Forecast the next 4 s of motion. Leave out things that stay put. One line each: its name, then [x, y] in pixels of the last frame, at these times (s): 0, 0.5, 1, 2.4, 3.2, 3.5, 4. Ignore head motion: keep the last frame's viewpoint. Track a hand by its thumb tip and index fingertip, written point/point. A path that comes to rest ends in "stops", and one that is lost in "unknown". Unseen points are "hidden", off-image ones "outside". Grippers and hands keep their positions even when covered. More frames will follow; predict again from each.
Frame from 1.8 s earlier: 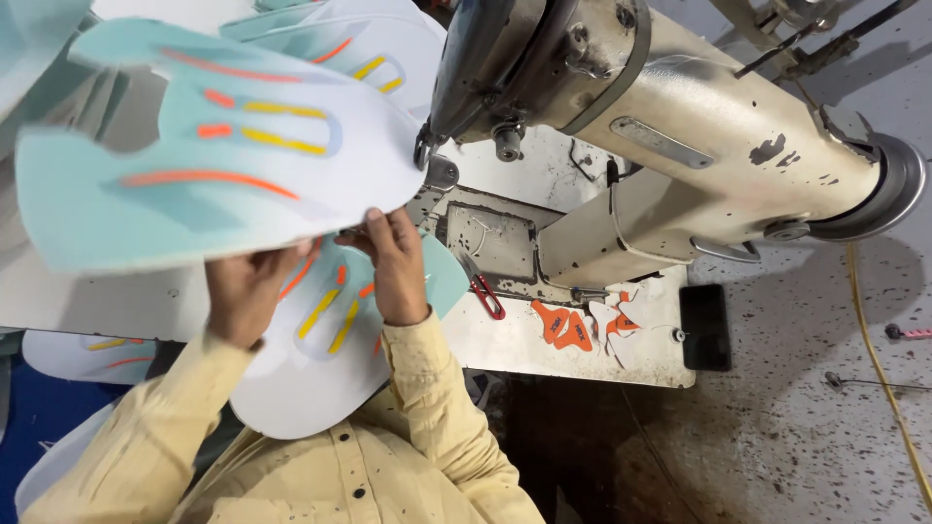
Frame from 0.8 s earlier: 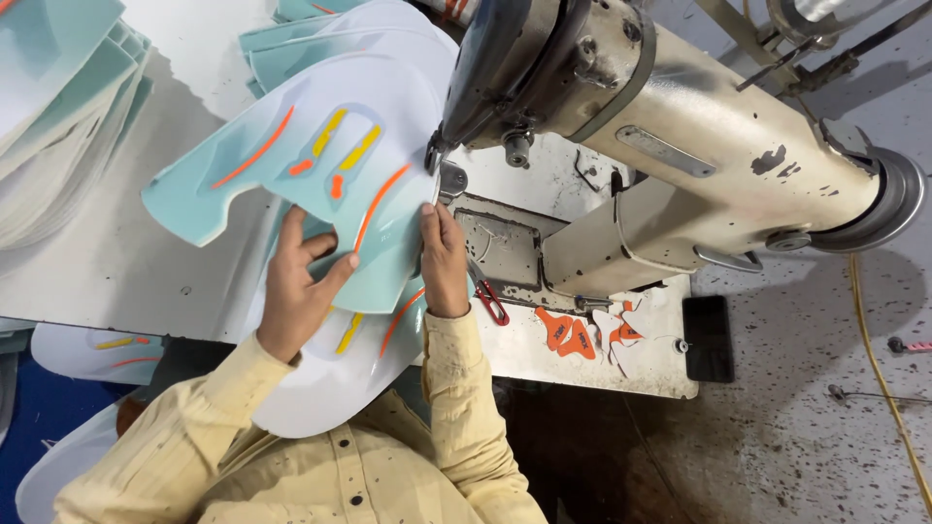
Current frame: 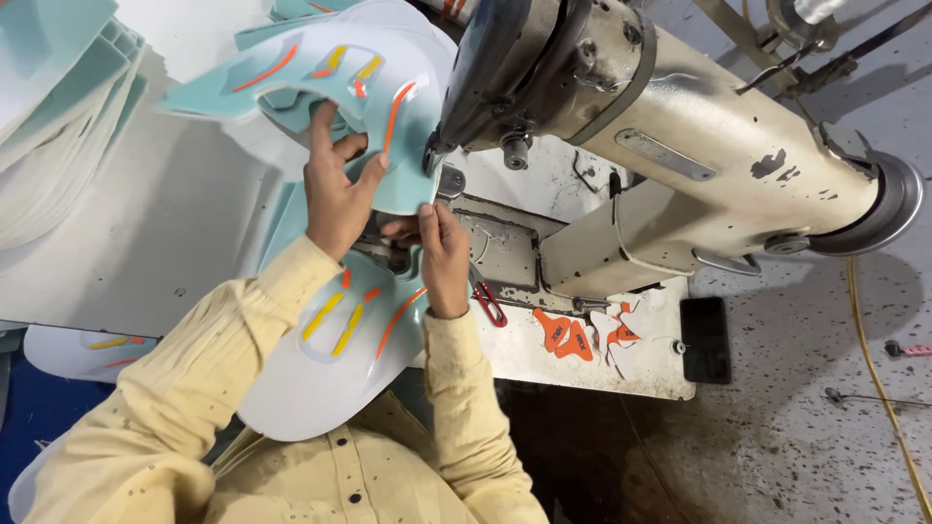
teal and white shoe upper: [347, 67] [362, 54] [363, 114] stops
teal and white shoe upper: [335, 320] [335, 320] [353, 329] [304, 296] [315, 275] [318, 279] [305, 290]
metal sewing machine lever: [725, 263] [694, 272] [715, 269] [715, 269] [686, 267] [720, 261] [720, 261]
left hand: [387, 160]/[338, 97] [397, 130]/[348, 75] [303, 351]/[266, 306] [276, 410]/[272, 369] [282, 359]/[282, 325] [289, 363]/[294, 330] [256, 377]/[267, 352]
right hand: [427, 205]/[405, 217] [642, 297]/[677, 265] [430, 359]/[461, 322] [419, 209]/[399, 214] [631, 288]/[668, 260] [519, 188]/[550, 148] [471, 175]/[461, 168]

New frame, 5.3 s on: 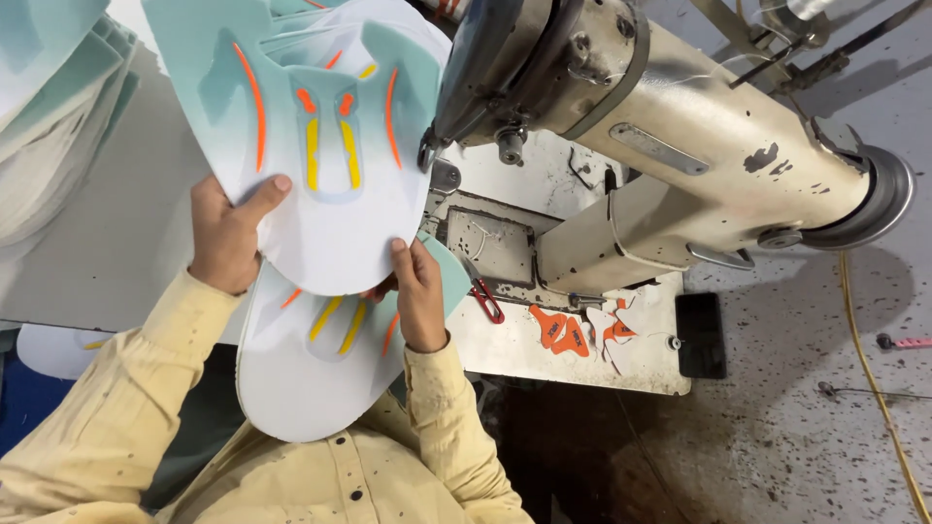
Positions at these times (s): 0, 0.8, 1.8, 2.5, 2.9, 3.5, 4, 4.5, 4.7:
teal and white shoe upper: [331, 146] [310, 102] [316, 180] [337, 123] [336, 89] [346, 55] [361, 116] stops
teal and white shoe upper: [335, 323] [335, 323] [335, 323] [335, 323] [335, 323] [335, 323] [335, 323] [320, 338] [301, 343]
metal sewing machine lever: [719, 258] [719, 258] [719, 258] [719, 258] [719, 258] [688, 270] [713, 268] stops
left hand: [285, 184]/[283, 161] [290, 155]/[280, 138] [309, 313]/[281, 232] [356, 232]/[306, 166] [371, 181]/[314, 119] [389, 135]/[335, 75] [292, 302]/[251, 258] [288, 384]/[231, 326] [255, 430]/[255, 376]
right hand: [400, 239]/[377, 244] [412, 199]/[390, 210] [415, 205]/[397, 196] [406, 226]/[391, 225] [411, 225]/[388, 229] [657, 269]/[694, 257] [451, 353]/[468, 325] [398, 354]/[399, 320] [410, 315]/[407, 286]

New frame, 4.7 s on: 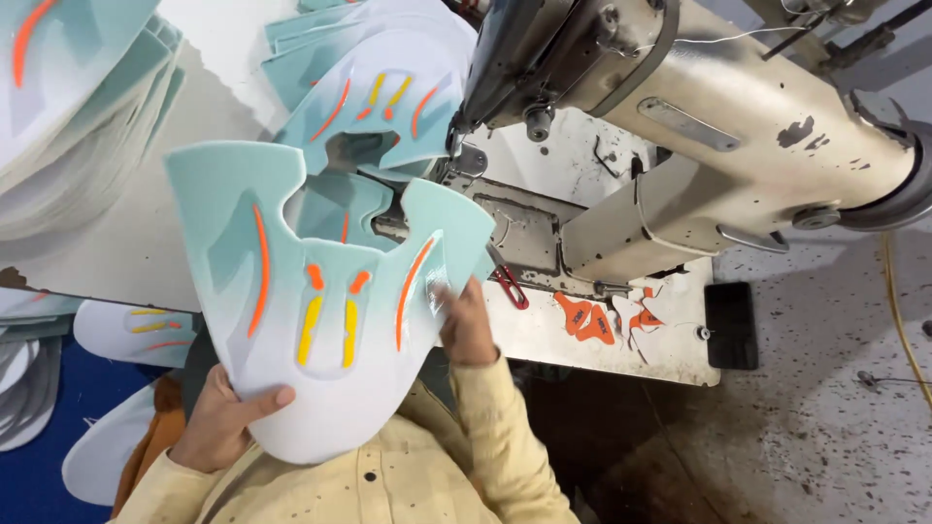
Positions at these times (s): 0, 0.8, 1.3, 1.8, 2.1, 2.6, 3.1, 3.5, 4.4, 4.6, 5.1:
teal and white shoe upper: [386, 96] [386, 96] [386, 96] [400, 74] [396, 80] [422, 107] stops
teal and white shoe upper: [332, 313] [335, 253] [342, 247] [352, 259] [359, 251] [348, 253] [354, 253] [352, 254] [342, 280] [351, 283] [351, 283]
sewing machine handwheel: [906, 189] [906, 189] [906, 189] [906, 189] [906, 189] [906, 189] outside [923, 183] [910, 184] [908, 184] outside
metal sewing machine lever: [754, 240] [754, 240] [724, 240] [759, 239] stops
left hand: [287, 394]/[288, 345] [301, 328]/[310, 310] [308, 324]/[312, 301] [329, 340]/[326, 311] [339, 327]/[334, 297] [329, 333]/[329, 305] [327, 329]/[332, 313] [331, 326]/[331, 314] [300, 354]/[273, 352] [348, 249]/[336, 214] [450, 149]/[457, 133]
right hand: [436, 290]/[434, 263] [434, 179]/[424, 200] [656, 263]/[700, 234] [479, 86]/[470, 78] [485, 140]/[482, 144] [488, 143]/[488, 131] outside outside/[929, 215] unknown

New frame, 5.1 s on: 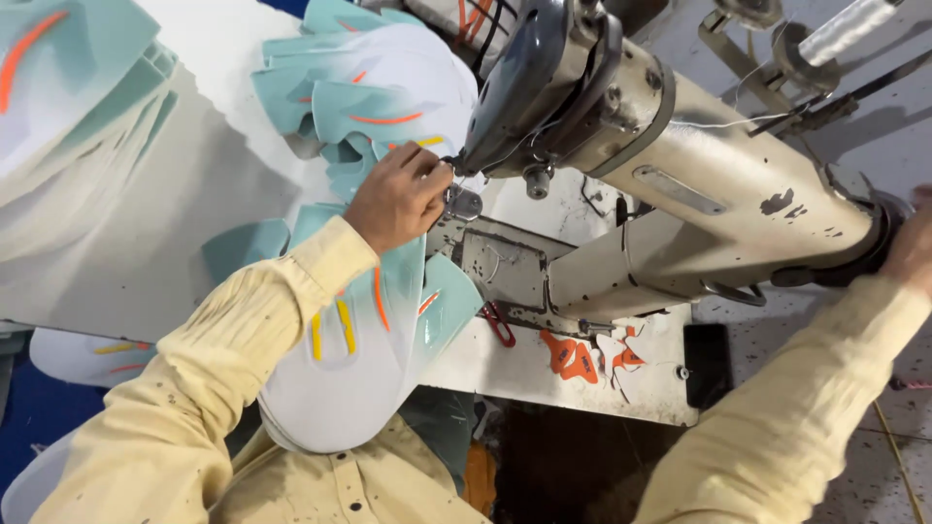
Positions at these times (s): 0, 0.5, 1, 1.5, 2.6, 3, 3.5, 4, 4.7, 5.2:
red thread snips: [498, 325] [498, 325] [498, 325] [498, 325] [523, 303] [441, 376] [433, 337] [487, 300] [465, 283] [444, 268]
sewing machine handwheel: [883, 240] [885, 244] [852, 255] hidden hidden hidden hidden [886, 248] stops
left hand: [437, 192]/[445, 178] [440, 189]/[433, 190] [458, 258]/[452, 261] [354, 444]/[348, 445] [391, 326]/[394, 321] [402, 302]/[400, 299] [397, 307]/[395, 299] [418, 188]/[413, 183] [415, 183]/[411, 170] [415, 186]/[413, 168]
right hand: [930, 194]/[913, 189] [926, 193]/[901, 200] [858, 237]/[857, 230] [415, 315]/[399, 330] [531, 306]/[529, 296] [468, 373]/[441, 378] [444, 334]/[429, 357] [491, 301]/[504, 284] [448, 192]/[451, 182] [448, 195]/[452, 184]

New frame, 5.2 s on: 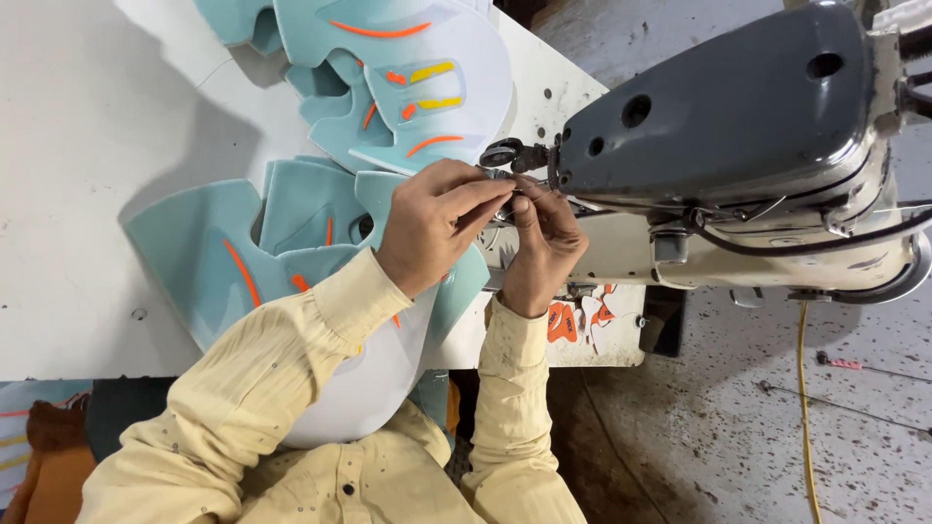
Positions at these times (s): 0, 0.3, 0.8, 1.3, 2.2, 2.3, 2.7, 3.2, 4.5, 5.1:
teal and white shoe upper: [427, 87] [427, 87] [427, 87] [427, 87] [427, 87] [427, 87] [427, 87] [427, 87] [499, 123] [813, 368]
teal and white shoe upper: [332, 320] [332, 320] [332, 320] [365, 333] [367, 316] [365, 316] [327, 283] [354, 286] [359, 300] [347, 280]
red thread snips: [520, 296] [518, 295] [549, 328] [584, 357] stops
left hand: [500, 200]/[506, 183] [507, 210]/[512, 192] [463, 343]/[461, 284] [331, 458]/[319, 410] [365, 428]/[358, 387] [358, 426]/[351, 386] [314, 399]/[313, 363] [354, 413]/[343, 362] [352, 398]/[339, 365] [309, 384]/[304, 342]
right hand: [519, 199]/[523, 184] [584, 213]/[585, 210] [545, 301]/[537, 290] [484, 253]/[456, 254] [509, 247]/[482, 257] [520, 252]/[503, 253] [545, 167]/[538, 169] [661, 261]/[679, 244] [495, 174]/[491, 152] [465, 311]/[437, 300]

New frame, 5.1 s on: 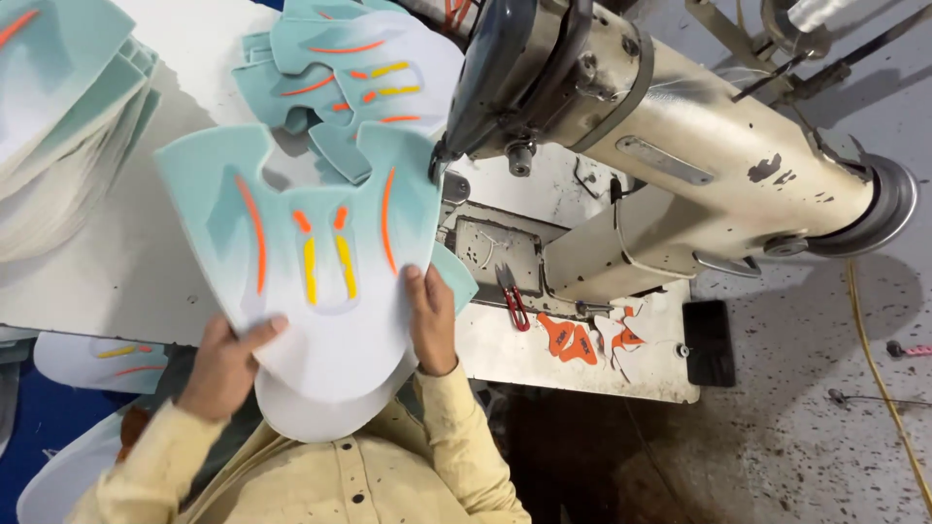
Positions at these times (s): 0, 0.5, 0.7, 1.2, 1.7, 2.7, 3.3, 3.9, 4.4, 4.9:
teal and white shoe upper: [328, 262] [338, 198] [340, 167] [351, 115] [313, 101] [334, 190] [350, 131] [358, 62] [367, 54] [374, 113]
metal sewing machine lever: [727, 266] [727, 266] [727, 266] [727, 266] [727, 266] [727, 266] [727, 266] [727, 266] [692, 271] [726, 264]
left hand: [278, 323]/[283, 300] [299, 242]/[299, 215] [301, 210]/[303, 187] [319, 152]/[313, 135] [317, 160]/[302, 140] [345, 302]/[318, 231] [373, 226]/[344, 178] [389, 146]/[354, 92] [400, 127]/[366, 76] [305, 340]/[262, 293]
right hand: [412, 269]/[397, 269] [423, 206]/[411, 226] [419, 220]/[405, 237] [422, 206]/[398, 225] [411, 203]/[392, 210] [430, 209]/[414, 202] [425, 213]/[408, 213] [433, 205]/[409, 218] [654, 262]/[691, 258] [441, 286]/[456, 260]

